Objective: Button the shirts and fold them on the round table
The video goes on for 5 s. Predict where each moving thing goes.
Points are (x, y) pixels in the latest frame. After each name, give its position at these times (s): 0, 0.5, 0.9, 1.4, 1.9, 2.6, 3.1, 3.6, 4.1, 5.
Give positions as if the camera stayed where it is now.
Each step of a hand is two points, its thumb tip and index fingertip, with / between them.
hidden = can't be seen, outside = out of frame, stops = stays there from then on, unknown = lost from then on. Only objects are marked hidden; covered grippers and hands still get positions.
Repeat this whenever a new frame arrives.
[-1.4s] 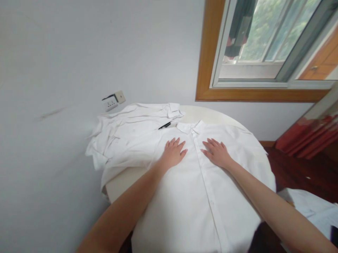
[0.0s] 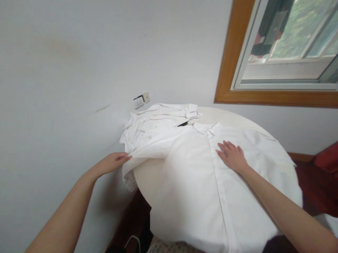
left hand: (133, 156)/(125, 162) (163, 124)/(155, 127) (217, 162)/(218, 164) (192, 141)/(185, 145) (212, 155)/(212, 151) (209, 159)/(212, 151) (205, 148)/(208, 144) (189, 136)/(190, 131) (189, 129)/(187, 131) (182, 155)/(181, 149)
right hand: (219, 151)/(219, 145) (219, 151)/(219, 144) (219, 151)/(219, 144) (219, 150)/(219, 144) (221, 142)/(218, 144) (186, 127)/(189, 128) (248, 121)/(253, 124) (288, 188)/(290, 186) (300, 186)/(301, 180) (309, 216)/(299, 209)

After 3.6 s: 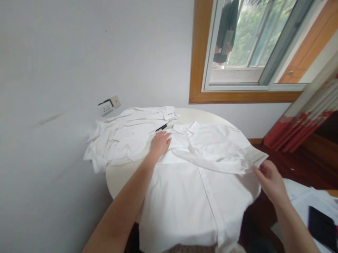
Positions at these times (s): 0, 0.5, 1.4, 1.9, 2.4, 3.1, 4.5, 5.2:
left hand: (170, 139)/(171, 134) (170, 132)/(168, 134) (165, 159)/(163, 153) (150, 160)/(153, 156) (147, 168)/(150, 166) (148, 170)/(159, 162) (164, 148)/(158, 141) (157, 134)/(153, 130)
right hand: (252, 167)/(253, 165) (259, 163)/(259, 159) (267, 184)/(260, 181) (268, 181)/(265, 172) (267, 187)/(260, 180) (267, 182)/(263, 174) (205, 179)/(203, 165) (206, 179)/(204, 166)

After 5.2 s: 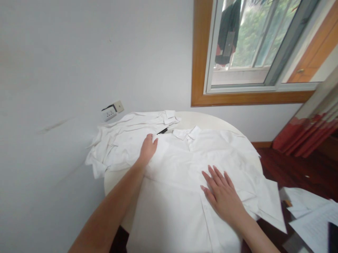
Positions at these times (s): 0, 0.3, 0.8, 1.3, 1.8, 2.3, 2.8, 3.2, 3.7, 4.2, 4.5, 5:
left hand: (156, 138)/(153, 135) (157, 134)/(154, 139) (155, 135)/(151, 137) (151, 135)/(148, 137) (149, 134)/(147, 136) (150, 135)/(149, 136) (154, 135)/(154, 133) (172, 157)/(173, 149) (169, 153)/(162, 144) (167, 151)/(162, 143) stops

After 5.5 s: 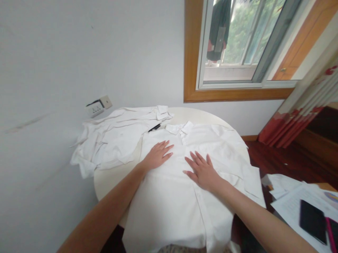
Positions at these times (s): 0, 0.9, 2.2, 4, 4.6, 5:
white long-sleeved button-up shirt: (191, 180) (192, 180) (176, 177) hidden (181, 181) (181, 185)
left hand: (171, 155)/(174, 146) (150, 142)/(146, 140) (171, 142)/(173, 135) (189, 153)/(189, 145) (173, 141)/(175, 133) (161, 151)/(165, 144)
right hand: (186, 172)/(186, 159) (220, 178)/(216, 163) (197, 177)/(192, 164) unknown

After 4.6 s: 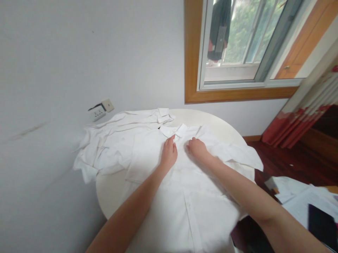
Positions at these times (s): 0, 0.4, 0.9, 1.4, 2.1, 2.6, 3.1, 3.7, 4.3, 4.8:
white long-sleeved button-up shirt: (183, 186) (184, 189) (190, 188) (197, 187) (195, 196) (196, 188) (195, 187) (195, 185) stops
left hand: (174, 144)/(177, 136) (163, 156)/(166, 148) (163, 166)/(167, 157) (174, 164)/(176, 155) (171, 183)/(174, 178) (155, 200)/(155, 192) (153, 200)/(154, 196) (153, 201)/(154, 197) (153, 201)/(155, 198) (153, 200)/(154, 194)
right hand: (188, 145)/(191, 145) (219, 140)/(217, 139) unknown

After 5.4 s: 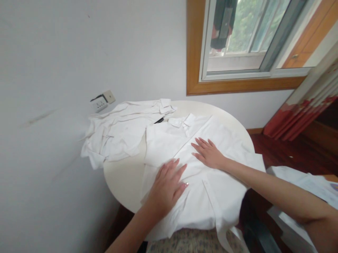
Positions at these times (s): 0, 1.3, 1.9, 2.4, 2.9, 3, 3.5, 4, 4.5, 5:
white long-sleeved button-up shirt: (199, 172) (199, 172) (196, 169) (193, 166) (193, 165) (193, 165) (187, 149) (192, 168) stops
left hand: (181, 184)/(184, 168) (183, 190)/(188, 172) (153, 131)/(151, 133) (151, 126)/(149, 130) (149, 128)/(151, 123) (148, 126)/(152, 122) (139, 99)/(143, 96) (144, 144)/(150, 141) (161, 141)/(168, 137) (161, 142)/(169, 138)
right hand: (195, 155)/(192, 144) (214, 130)/(214, 124) (213, 118)/(216, 120) (213, 115)/(214, 115) (212, 117)/(209, 114) (213, 114)/(210, 114) (216, 96)/(215, 94) (225, 131)/(219, 129) (208, 134)/(199, 131) (215, 133)/(204, 132)

